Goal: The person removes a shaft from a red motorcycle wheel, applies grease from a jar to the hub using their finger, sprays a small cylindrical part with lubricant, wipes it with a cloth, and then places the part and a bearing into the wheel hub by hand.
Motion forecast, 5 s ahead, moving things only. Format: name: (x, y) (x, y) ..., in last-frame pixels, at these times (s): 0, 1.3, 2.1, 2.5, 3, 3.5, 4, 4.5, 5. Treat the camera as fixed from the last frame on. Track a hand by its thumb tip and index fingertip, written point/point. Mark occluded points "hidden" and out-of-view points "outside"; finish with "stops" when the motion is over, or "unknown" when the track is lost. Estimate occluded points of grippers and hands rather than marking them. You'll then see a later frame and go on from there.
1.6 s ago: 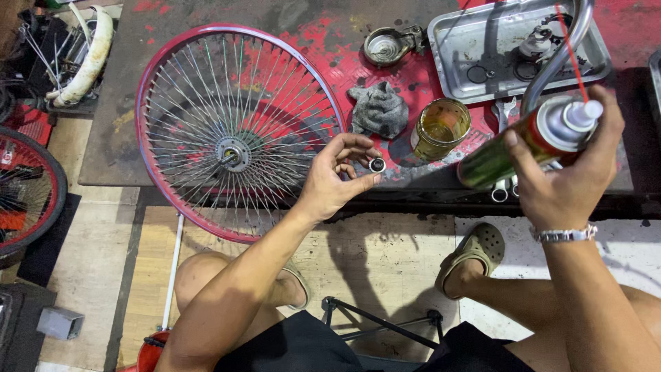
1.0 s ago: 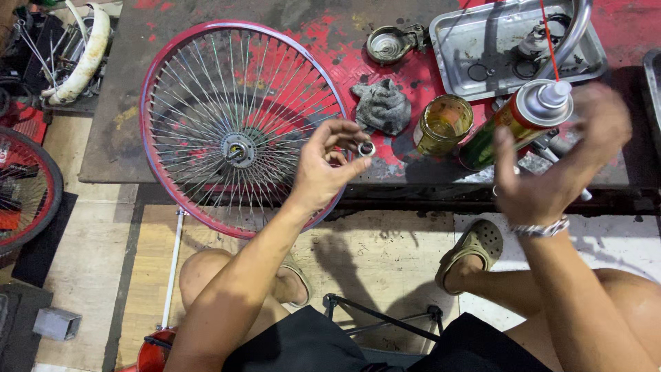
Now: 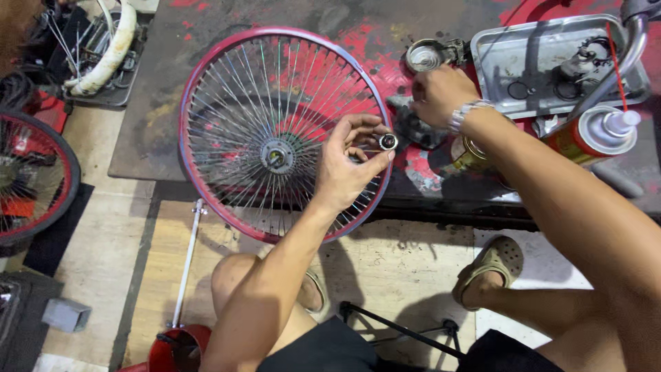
gray cloth rag: (416, 126) (422, 134) (424, 220) (439, 233) (456, 247) (456, 225) (441, 223) (448, 237) (431, 209)
small cylindrical metal part: (387, 142) (394, 150) (420, 185) (431, 193) (443, 203) (455, 213) (426, 213) hidden hidden
left hand: (391, 154)/(376, 123) (397, 165)/(385, 132) (422, 198)/(417, 165) (430, 224)/(433, 194) (443, 236)/(441, 196) (424, 210)/(429, 197) (426, 209)/(428, 199) (430, 238)/(446, 214) (421, 202)/(423, 193)
right hand: (413, 106)/(423, 92) (396, 105)/(393, 92) (447, 179)/(440, 171) (437, 217)/(435, 194) (446, 211)/(453, 212) (470, 204)/(467, 193) (447, 219)/(455, 209) (458, 214)/(453, 210) (430, 247)/(433, 230)

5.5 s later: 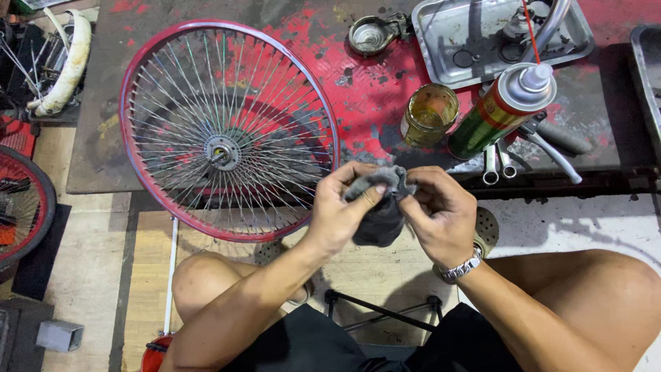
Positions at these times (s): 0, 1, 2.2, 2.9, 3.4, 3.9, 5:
gray cloth rag: (380, 203) (375, 185) (389, 182) (413, 185) (399, 182) (388, 184) (382, 190)
left hand: (384, 189)/(382, 179) (373, 176)/(366, 173) (357, 160)/(374, 162) (401, 193)/(398, 181) (388, 182)/(386, 173) (376, 172)/(376, 165) (375, 178)/(370, 170)
right hand: (402, 195)/(408, 182) (387, 191)/(396, 178) (406, 178)/(411, 170) (416, 181)/(416, 175) (405, 178)/(407, 162) (383, 193)/(413, 151) (388, 192)/(387, 168)

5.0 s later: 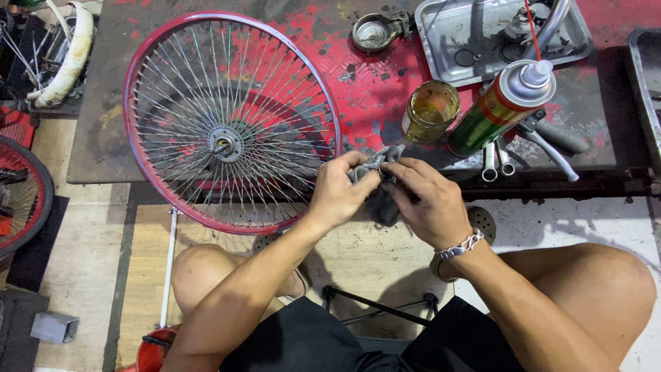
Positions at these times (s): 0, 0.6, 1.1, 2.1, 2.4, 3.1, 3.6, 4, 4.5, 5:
gray cloth rag: (380, 186) (383, 71) (376, 57) stops
small cylindrical metal part: hidden (419, 137) (397, 152) (352, 152) (383, 172) hidden hidden hidden (337, 121) (296, 92)
red spoked wheel without tire: (229, 129) (229, 129) (229, 129) (238, 135) (256, 145) (283, 86) (300, 107) (284, 116) (293, 115) (295, 115)
black folding stool: (379, 308) (379, 308) (379, 308) (379, 308) (379, 308) (381, 270) (325, 254) (299, 234) stops
left hand: (374, 174)/(369, 166) (372, 63)/(351, 40) (327, 200)/(318, 191) (241, 150)/(232, 141) (261, 135)/(252, 131) (288, 97)/(278, 91) (308, 117)/(298, 112) (299, 110)/(290, 107) (304, 110)/(299, 102) (313, 109)/(303, 103)
right hand: (388, 188)/(387, 164) (425, 137)/(422, 133) (407, 145)/(401, 152) (359, 148)/(355, 147) (395, 174)/(396, 171) (353, 277)/(359, 275) (344, 264)/(350, 258) (350, 241)/(355, 235) (334, 133)/(338, 111) (300, 103)/(291, 82)

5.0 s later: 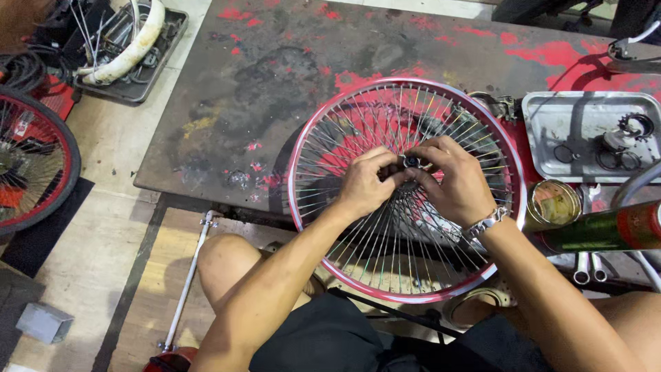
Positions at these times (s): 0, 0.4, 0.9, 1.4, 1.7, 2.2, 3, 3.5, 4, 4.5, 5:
small cylindrical metal part: (412, 162) (415, 165) (413, 160) (414, 162) (415, 163) (417, 163) (417, 163) (417, 163) (404, 164) (405, 169) (400, 171)
left hand: (411, 177)/(399, 166) (411, 177)/(403, 164) (408, 176)/(401, 165) (409, 177)/(402, 167) (413, 178)/(401, 168) (409, 178)/(403, 166) (412, 179)/(401, 169) (400, 175)/(405, 162) (404, 177)/(398, 161) (404, 175)/(418, 165) (403, 176)/(405, 147)
right hand: (412, 173)/(411, 152) (427, 176)/(415, 154) (407, 169)/(427, 158) (415, 176)/(426, 154) (409, 178)/(429, 158) (411, 180)/(419, 149) (409, 176)/(430, 158) (412, 176)/(422, 161) (401, 177)/(408, 165) (395, 179)/(402, 170) (395, 182)/(401, 172)

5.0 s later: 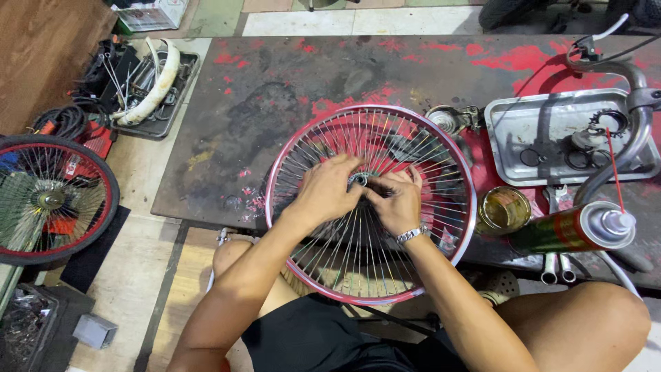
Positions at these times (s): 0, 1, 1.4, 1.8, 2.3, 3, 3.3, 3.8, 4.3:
left hand: (360, 185)/(360, 159) (358, 190)/(368, 179) (356, 186)/(360, 175) (360, 188)/(348, 178) (353, 189)/(368, 178) (360, 190)/(367, 182) (361, 188)/(360, 174) (362, 190)/(366, 172) (362, 186)/(349, 174)

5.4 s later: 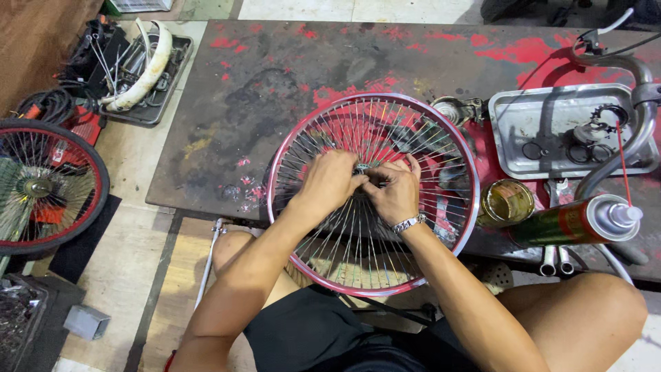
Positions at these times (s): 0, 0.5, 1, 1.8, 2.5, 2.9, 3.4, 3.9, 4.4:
small cylindrical metal part: (359, 169) (357, 173) (357, 171) (357, 170) (359, 171) (349, 166) (348, 172) (377, 235) (379, 231)
red spoked wheel without tire: (372, 188) (370, 187) (371, 188) (371, 187) (370, 188) (367, 181) (368, 181) (384, 242) (382, 250)
left hand: (362, 181)/(351, 168) (359, 183)/(367, 170) (359, 181)/(356, 161) (362, 179)/(351, 165) (362, 180)/(362, 162) (356, 174)/(356, 158) (357, 178)/(355, 164) (390, 249)/(380, 224) (392, 237)/(373, 222)
right hand: (362, 182)/(368, 176) (360, 183)/(367, 175) (361, 181)/(368, 176) (364, 180)/(369, 174) (363, 185)/(373, 168) (465, 229)/(442, 226) (397, 182)/(367, 184) (415, 236)/(383, 235) (410, 244)/(376, 243)

